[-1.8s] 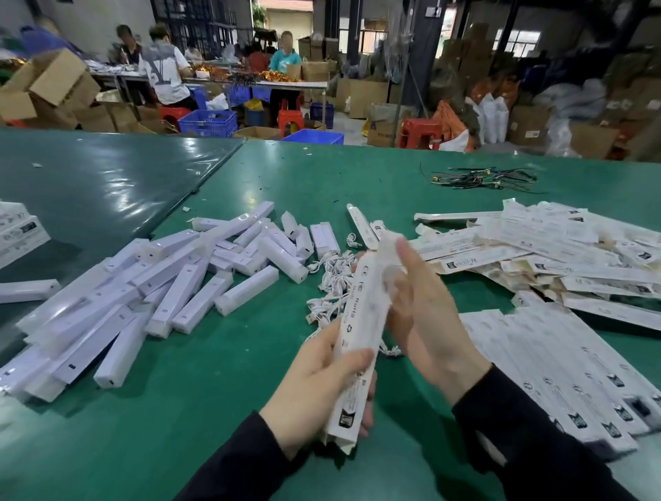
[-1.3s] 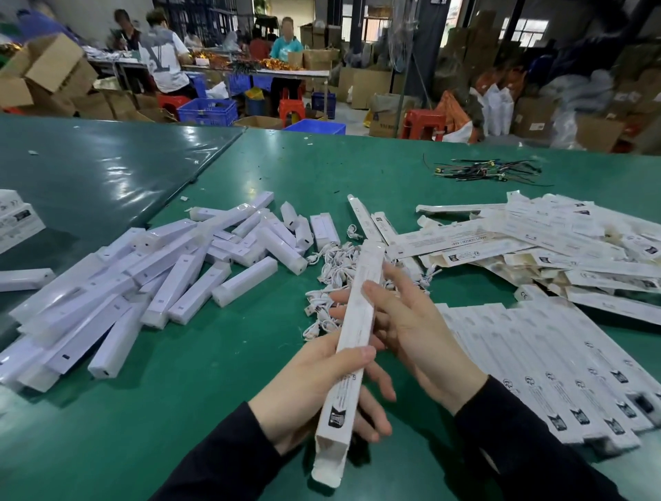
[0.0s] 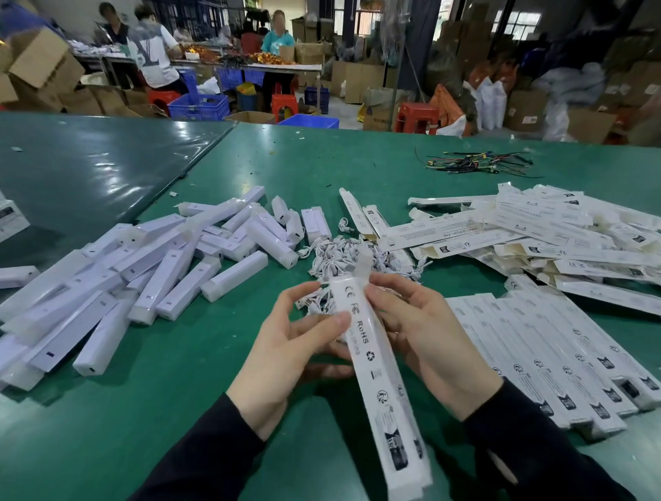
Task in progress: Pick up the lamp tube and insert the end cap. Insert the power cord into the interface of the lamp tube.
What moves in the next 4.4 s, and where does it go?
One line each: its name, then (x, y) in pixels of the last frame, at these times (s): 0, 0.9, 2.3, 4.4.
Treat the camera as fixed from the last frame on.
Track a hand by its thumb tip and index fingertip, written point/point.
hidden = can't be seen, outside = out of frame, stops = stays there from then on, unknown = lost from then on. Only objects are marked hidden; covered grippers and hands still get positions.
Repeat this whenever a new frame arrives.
white printed lamp carton: (380, 382) (338, 387) (347, 404) (255, 301)
white lamp tube: (234, 276) (234, 276) (234, 276) (287, 236)
left hand: (351, 327)/(334, 288) (359, 348)/(345, 277) (367, 359)/(354, 308) (238, 263)/(278, 258)
right hand: (361, 292)/(358, 282) (360, 311)/(348, 285) (360, 301)/(346, 301) (285, 240)/(290, 240)

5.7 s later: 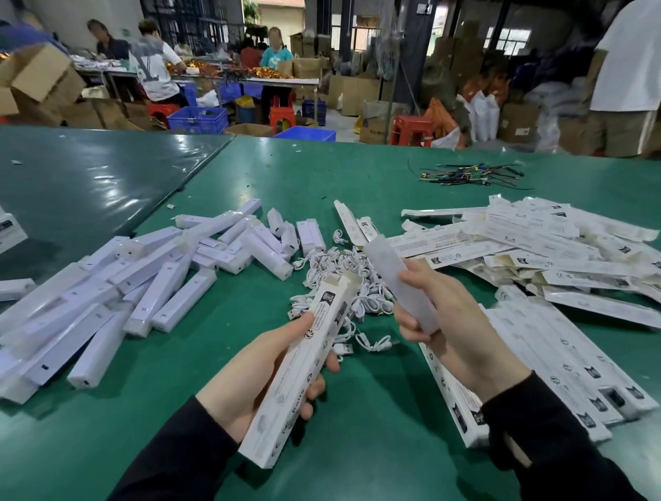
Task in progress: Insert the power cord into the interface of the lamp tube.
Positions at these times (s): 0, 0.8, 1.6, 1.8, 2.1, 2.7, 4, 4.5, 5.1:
white printed lamp carton: (299, 370) (307, 401) (297, 388) (264, 366) (268, 363) (277, 374) (292, 426) (285, 414) (287, 418)
white lamp tube: (401, 284) (410, 296) hidden hidden hidden hidden hidden hidden hidden
small coiled white cable: (374, 342) (374, 342) (374, 342) (374, 342) (357, 325) (329, 353) hidden hidden hidden
left hand: (323, 313)/(338, 350) (347, 358)/(364, 357) (332, 335)/(345, 334) (290, 303)/(301, 308) (310, 325)/(306, 321) (327, 355)/(325, 344) (352, 378)/(365, 337) (344, 360)/(354, 323) (341, 346)/(350, 317)
right hand: (391, 274)/(380, 268) (401, 285)/(411, 258) (372, 279)/(353, 292) (386, 334)/(363, 316) (358, 325)/(352, 322) (329, 361)/(329, 354) (357, 338)/(359, 334) (345, 314)/(341, 330) (342, 315)/(336, 320)

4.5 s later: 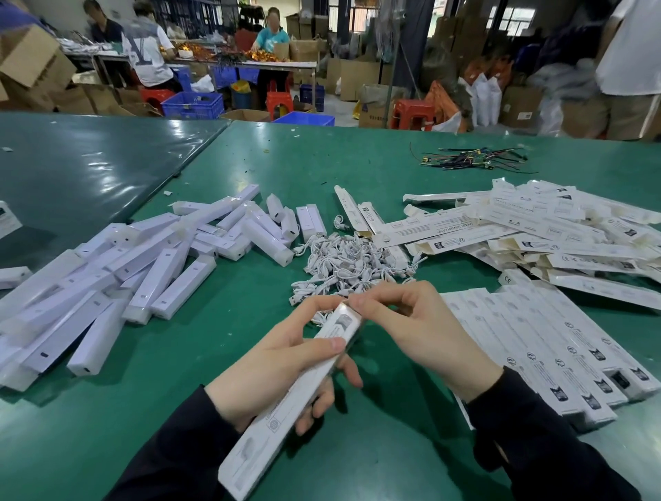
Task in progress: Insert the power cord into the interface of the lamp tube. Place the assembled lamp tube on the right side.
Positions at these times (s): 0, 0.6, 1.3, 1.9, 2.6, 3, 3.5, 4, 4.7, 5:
white printed lamp carton: (289, 398) (292, 401) (299, 404) (296, 399) (291, 405) (265, 391) (466, 336) stops
white printed lamp carton: (421, 226) (421, 226) (421, 226) (421, 226) (421, 226) (421, 226) (421, 226) (421, 226) (446, 137) (308, 351)
left hand: (348, 343)/(359, 306) (346, 329)/(354, 300) (355, 339)/(340, 303) (357, 337)/(352, 298) (353, 338)/(354, 313) (318, 337)/(365, 314) (243, 279)/(265, 284) (239, 285)/(256, 284) (271, 282)/(283, 284) (308, 286)/(322, 282)
right hand: (348, 297)/(345, 313) (346, 299)/(340, 303) (344, 307)/(336, 300) (339, 298)/(316, 306) (340, 300)/(317, 309) (333, 368)/(316, 324) (483, 368)/(490, 339) (447, 258)/(433, 245) (443, 116)/(427, 123) (307, 299)/(294, 288)

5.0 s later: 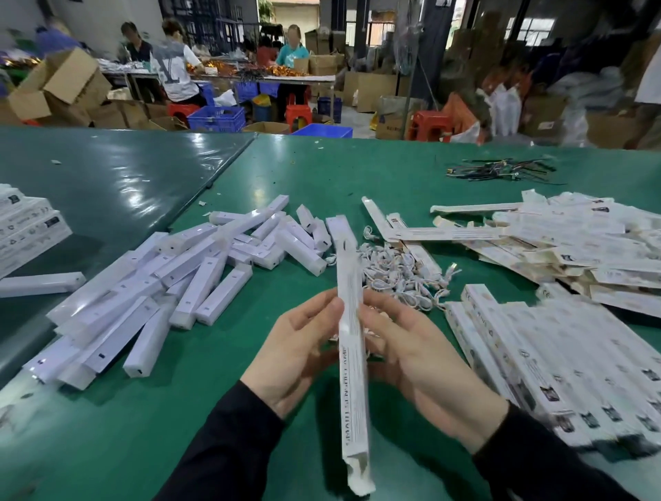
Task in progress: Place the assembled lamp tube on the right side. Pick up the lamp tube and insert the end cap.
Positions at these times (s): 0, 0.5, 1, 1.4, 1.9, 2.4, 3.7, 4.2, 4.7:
white printed lamp carton: (352, 362) (369, 374) (357, 371) (362, 384) (370, 390) (393, 398) (390, 421) (335, 416) (267, 279)
left hand: (356, 298)/(364, 293) (362, 327)/(368, 316) (353, 309)/(356, 294) (362, 318)/(373, 300) (369, 319)/(371, 278) (373, 327)/(373, 293) (391, 355)/(363, 320) (370, 330)/(363, 322) (256, 251)/(282, 256)
right hand: (354, 311)/(339, 299) (357, 337)/(337, 323) (364, 320)/(363, 319) (375, 321)/(376, 278) (370, 336)/(367, 285) (370, 347)/(365, 287) (386, 319)/(378, 319) (387, 349)/(368, 325) (301, 336)/(330, 329)

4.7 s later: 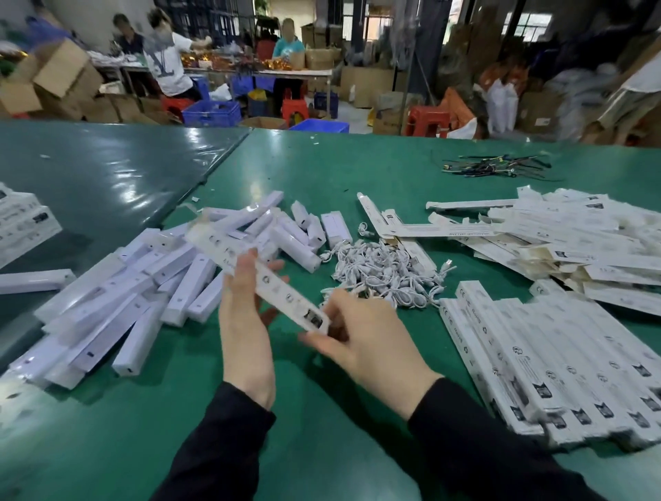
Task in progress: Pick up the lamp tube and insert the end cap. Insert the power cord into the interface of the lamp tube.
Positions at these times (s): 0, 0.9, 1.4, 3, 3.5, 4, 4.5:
white printed lamp carton: (258, 275) (265, 299) (324, 375) (326, 383) (352, 395) (343, 401) (334, 392)
white lamp tube: (210, 295) (313, 256) (479, 276) (439, 267) (438, 274) (437, 285) (472, 309)
left hand: (246, 246)/(274, 252) (234, 247)/(283, 279) (345, 305)/(379, 341) (361, 331)/(377, 313) (402, 383)/(408, 298) (399, 390)/(403, 317) (359, 328)/(390, 298)
right hand: (294, 333)/(324, 325) (305, 246)/(315, 242) (485, 217)/(456, 235) (444, 279)/(450, 247) (447, 260)/(423, 241) (445, 269)/(426, 249) (428, 292)/(402, 244)

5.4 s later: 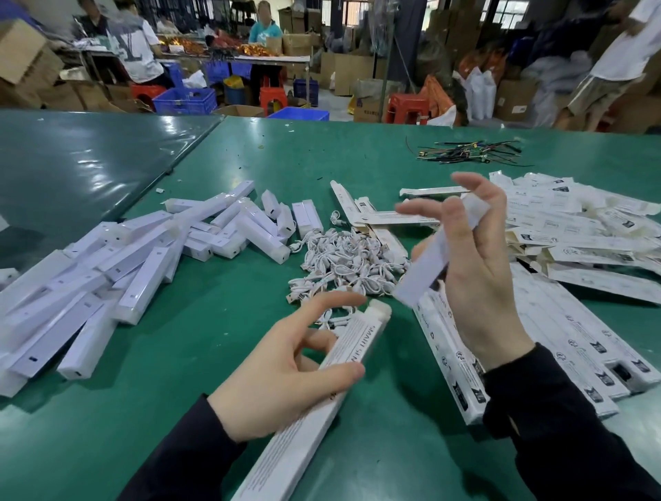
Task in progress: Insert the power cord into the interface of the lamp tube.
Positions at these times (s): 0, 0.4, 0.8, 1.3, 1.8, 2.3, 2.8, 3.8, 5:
white printed lamp carton: (313, 405) (299, 398) (297, 399) (295, 396) (296, 402) (294, 391) (261, 362) (266, 362) (263, 315)
white lamp tube: (441, 250) (400, 257) (393, 265) (400, 247) (407, 266) hidden hidden hidden hidden
small coiled white cable: hidden hidden hidden hidden hidden hidden (340, 326) (324, 302) (342, 277)
left hand: (363, 373)/(371, 302) (352, 356)/(349, 287) (342, 359)/(357, 290) (337, 355)/(358, 284) (351, 365)/(358, 294) (355, 340)/(339, 280) (276, 284)/(293, 282) (321, 324)/(300, 278) (303, 307)/(308, 253)
right hand: (449, 197)/(445, 182) (399, 222)/(399, 200) (408, 223)/(382, 219) (437, 210)/(420, 216) (417, 220)/(421, 244) (366, 238)/(345, 278) (324, 349)/(338, 323) (322, 286)/(314, 300) (345, 272)/(351, 266)

